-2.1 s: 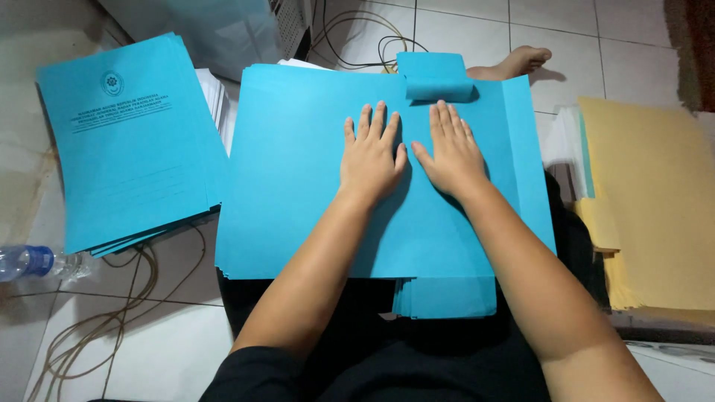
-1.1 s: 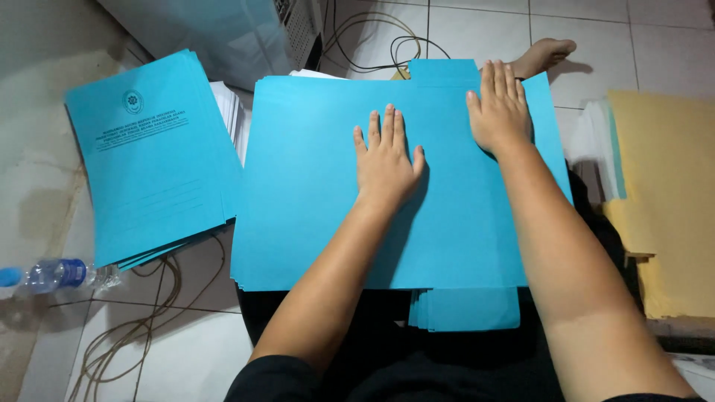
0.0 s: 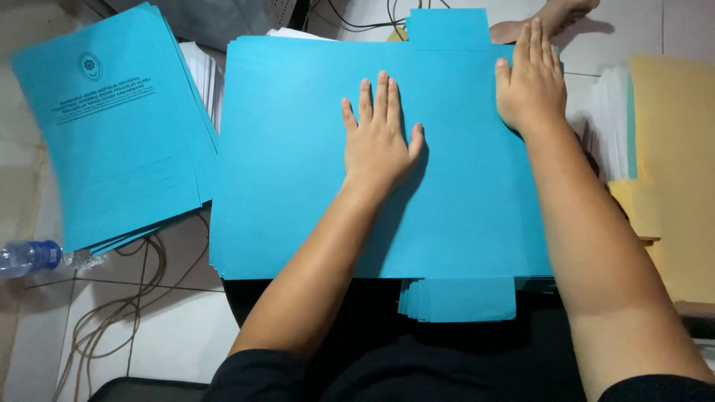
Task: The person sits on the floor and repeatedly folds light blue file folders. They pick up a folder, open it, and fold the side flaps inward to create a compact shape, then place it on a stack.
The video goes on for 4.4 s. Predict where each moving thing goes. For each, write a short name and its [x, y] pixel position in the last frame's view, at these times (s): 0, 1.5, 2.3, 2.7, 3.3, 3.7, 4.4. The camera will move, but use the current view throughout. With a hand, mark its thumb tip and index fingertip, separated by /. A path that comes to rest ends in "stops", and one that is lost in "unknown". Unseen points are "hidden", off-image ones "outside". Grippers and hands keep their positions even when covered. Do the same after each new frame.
light blue file folder: [391, 160] [432, 186] [382, 232] [341, 242] [322, 259] [373, 304] [373, 304]
light blue file folder: [114, 125] [114, 125] [114, 125] [114, 125] [113, 134] [318, 154] [470, 167]
left hand: [419, 126]/[392, 80] [411, 125]/[395, 86] [391, 182]/[402, 159] [186, 197]/[178, 181] [150, 205]/[153, 201] [398, 309]/[401, 306] [395, 178]/[392, 143]
right hand: [504, 59]/[529, 22] [491, 121]/[530, 92] [406, 248]/[418, 195] [266, 238]/[259, 188] [259, 241]/[259, 188] [386, 224]/[373, 180] [538, 231]/[567, 187]

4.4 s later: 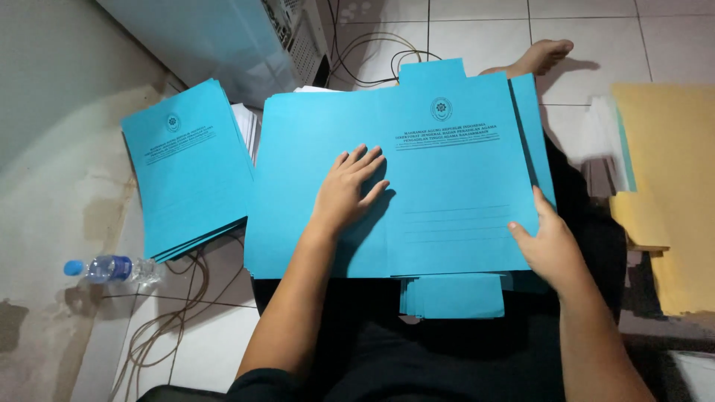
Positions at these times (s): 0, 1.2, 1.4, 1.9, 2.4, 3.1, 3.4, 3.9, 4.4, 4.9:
light blue file folder: [456, 176] [453, 161] [445, 178] [403, 183] [405, 182] [394, 183] [390, 181] [396, 181] [389, 180] [394, 183]
left hand: [387, 183]/[384, 156] [378, 180]/[385, 156] [372, 181]/[379, 154] [203, 169]/[215, 159] [402, 144]/[403, 116] [404, 145]/[395, 118] [407, 146]/[396, 117] [415, 152]/[404, 122] [411, 149]/[398, 120] [417, 150]/[399, 119]
right hand: [513, 222]/[539, 185] [485, 196]/[459, 178] [409, 229]/[395, 202] [383, 242]/[380, 212] [384, 241]/[389, 208] [477, 226]/[505, 190] [487, 164]/[512, 134] [493, 85]/[505, 85] [500, 185]/[509, 152] [485, 124]/[500, 94]

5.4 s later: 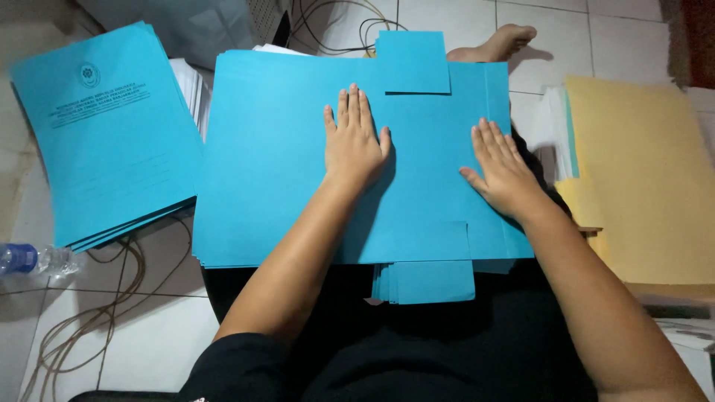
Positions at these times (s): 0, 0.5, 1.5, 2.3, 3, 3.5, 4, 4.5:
left hand: [386, 129]/[361, 95] [386, 130]/[362, 98] [393, 135]/[364, 97] [390, 136]/[363, 99] [388, 131]/[361, 93] [388, 129]/[360, 96] [393, 134]/[364, 97] [393, 142]/[368, 105]
right hand: [460, 171]/[473, 130] [451, 277]/[462, 195] [397, 197]/[408, 150] [381, 89]/[404, 57] [416, 77]/[432, 54] [452, 192]/[479, 158] [450, 93]/[474, 67] [443, 137]/[473, 108]

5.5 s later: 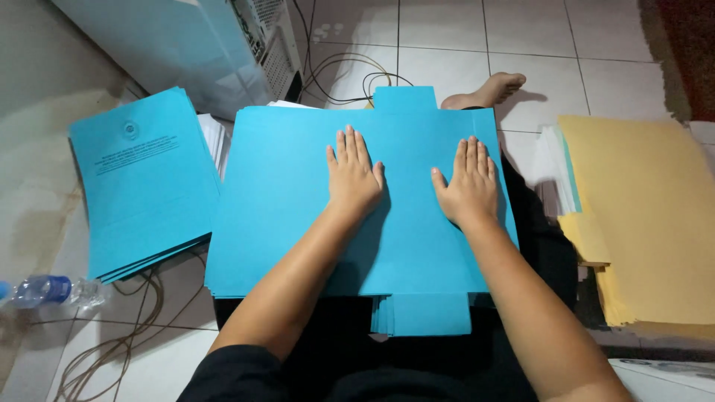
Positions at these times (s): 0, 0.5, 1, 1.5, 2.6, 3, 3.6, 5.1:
light blue file folder: [363, 203] [360, 203] [360, 202] [362, 205] [366, 200] [363, 208] [354, 212] [280, 206]
light blue file folder: [145, 181] [145, 181] [145, 181] [145, 181] [145, 181] [145, 181] [142, 180] [410, 193]
left hand: [380, 164]/[357, 135] [348, 248]/[342, 213] [346, 247]/[336, 212] [352, 245]/[342, 212] [376, 256]/[376, 221] [222, 218]/[228, 205] [199, 237]/[190, 225] [413, 325]/[414, 286]
right hand: [434, 171]/[463, 144] [413, 192]/[441, 162] [332, 146]/[343, 119] [444, 161]/[469, 138] [426, 185]/[453, 159] [269, 241]/[274, 198] [249, 250]/[252, 207] [443, 256]/[441, 247]

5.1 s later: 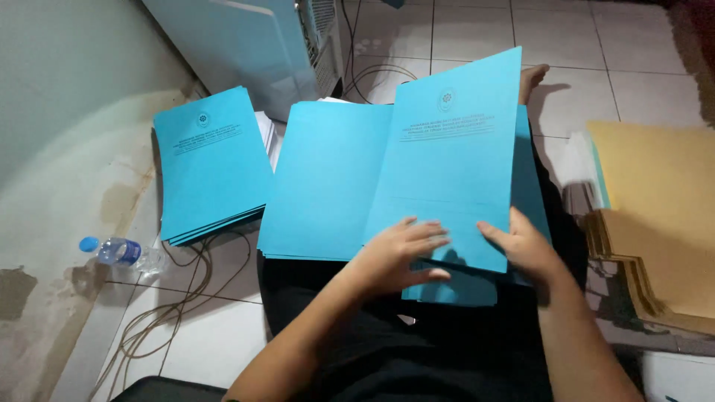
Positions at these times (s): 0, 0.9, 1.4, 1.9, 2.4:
light blue file folder: [447, 168] [461, 176] [457, 178] stops
left hand: [450, 277]/[451, 243] [400, 183]/[398, 156] stops
right hand: [476, 223]/[475, 217] [508, 216]/[532, 177] [507, 217]/[526, 183] [508, 218]/[526, 184] [517, 222]/[528, 189]

